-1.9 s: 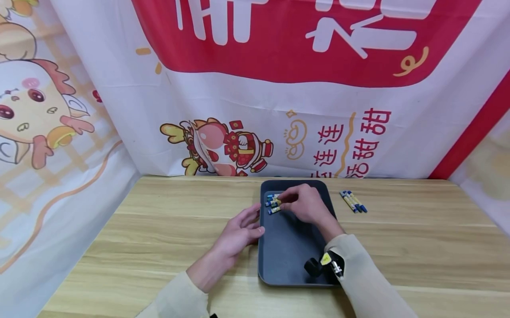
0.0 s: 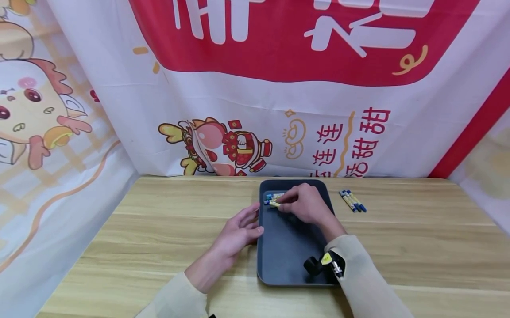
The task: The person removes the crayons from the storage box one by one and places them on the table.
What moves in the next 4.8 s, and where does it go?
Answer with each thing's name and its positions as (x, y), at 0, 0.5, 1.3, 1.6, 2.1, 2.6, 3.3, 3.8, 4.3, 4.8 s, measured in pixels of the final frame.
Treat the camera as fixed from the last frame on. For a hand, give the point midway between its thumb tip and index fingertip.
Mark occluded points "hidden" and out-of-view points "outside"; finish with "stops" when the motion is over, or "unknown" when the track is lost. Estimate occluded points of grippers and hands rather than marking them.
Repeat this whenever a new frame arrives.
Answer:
blue crayon with yellow wrapper: (276, 204) (278, 199) (292, 189) (302, 187) (319, 183) (327, 182) (336, 183) (343, 185) (347, 188) (354, 192)
right hand: (274, 204) (277, 199) (291, 190) (302, 187) (317, 183) (325, 182) (334, 184) (340, 186) (345, 188) (351, 191)

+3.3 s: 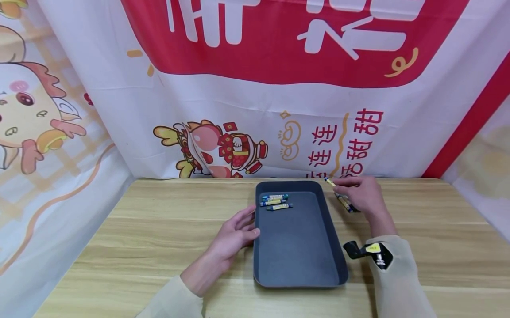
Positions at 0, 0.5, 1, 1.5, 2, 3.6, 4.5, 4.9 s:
blue crayon with yellow wrapper: (331, 184) (338, 186) (342, 189) (349, 192) (352, 195) hidden (354, 200) (354, 200)
right hand: (330, 184) (335, 187) (340, 189) (346, 192) (349, 194) (322, 174) (285, 181) (279, 185)

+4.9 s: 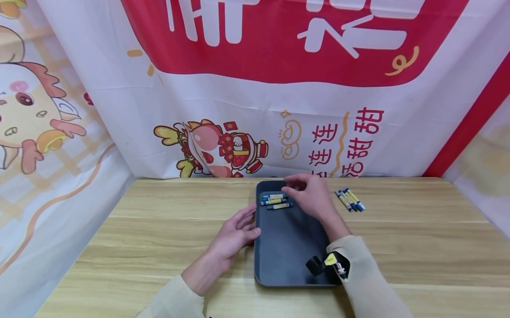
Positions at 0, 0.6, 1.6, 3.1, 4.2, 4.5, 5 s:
dark green crayon with yellow wrapper: (279, 206) (278, 206) (276, 211) (277, 199) (314, 183) (324, 179) (338, 180)
right hand: (280, 184) (278, 197) (271, 209) (273, 198) (311, 182) (320, 179) (334, 177)

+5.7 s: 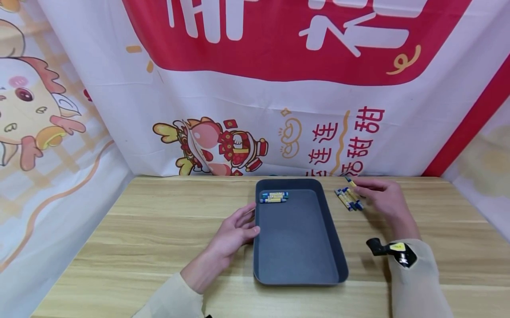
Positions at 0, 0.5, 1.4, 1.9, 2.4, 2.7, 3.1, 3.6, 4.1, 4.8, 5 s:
dark green crayon with yellow wrapper: (353, 185) (358, 190) (356, 196) stops
right hand: (349, 182) (354, 188) (354, 189) (348, 179) (334, 174) (326, 173) (316, 173) (303, 175) (283, 175) (275, 187) (274, 191)

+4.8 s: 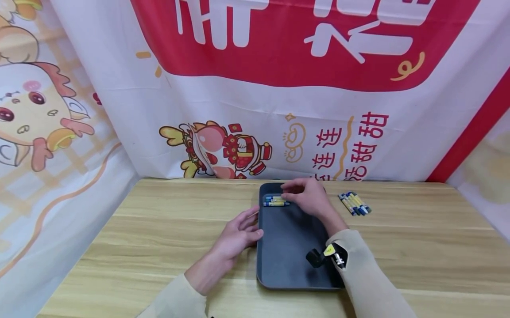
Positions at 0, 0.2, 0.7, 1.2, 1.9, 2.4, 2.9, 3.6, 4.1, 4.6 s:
dark blue crayon with yellow wrapper: (277, 204) (277, 204) (275, 203) (275, 204) (274, 208) (275, 202) (277, 197) (282, 190) (296, 184) (311, 178)
right hand: (278, 190) (277, 194) (276, 199) (274, 202) (272, 206) (273, 201) (275, 197) (281, 190) (295, 183) (310, 179)

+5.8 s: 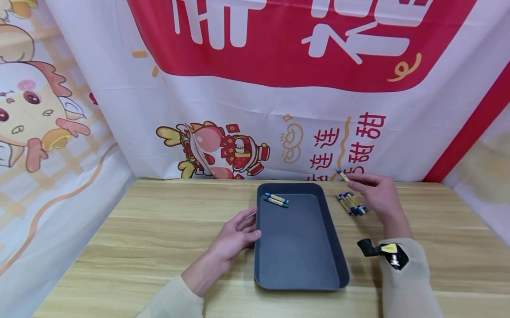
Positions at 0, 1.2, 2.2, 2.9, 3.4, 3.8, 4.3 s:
dark blue crayon with yellow wrapper: (344, 177) (359, 191) (360, 198) (360, 202) (360, 202) (360, 202) hidden
right hand: (342, 177) (356, 190) (358, 197) (356, 192) (350, 182) (340, 175) (319, 174)

